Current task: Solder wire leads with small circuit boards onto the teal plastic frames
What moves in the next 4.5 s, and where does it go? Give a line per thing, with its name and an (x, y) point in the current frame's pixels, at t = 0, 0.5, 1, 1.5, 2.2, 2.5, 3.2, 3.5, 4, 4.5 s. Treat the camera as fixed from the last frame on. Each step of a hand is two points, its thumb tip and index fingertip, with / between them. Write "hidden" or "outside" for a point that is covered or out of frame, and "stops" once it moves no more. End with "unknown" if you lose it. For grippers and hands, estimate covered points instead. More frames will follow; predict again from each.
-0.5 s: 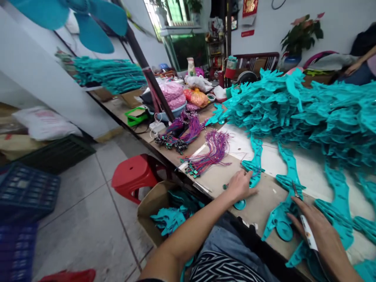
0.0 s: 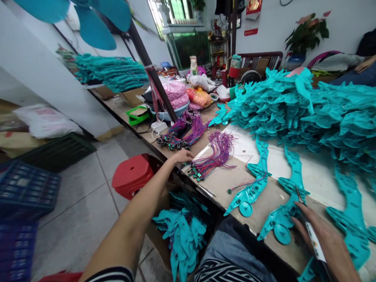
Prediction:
wire lead with small circuit board: hidden hidden hidden hidden (189, 161) (180, 159) (187, 154) (196, 153) (213, 131) (204, 156)
left hand: (191, 159)/(192, 159) (195, 152)/(191, 156) (184, 159)/(186, 158) (188, 148)/(183, 151) (183, 166)/(187, 166) (178, 165)/(179, 162) (186, 154)/(188, 152) (196, 154)/(195, 155) (213, 129)/(213, 138) (205, 156)/(201, 156)

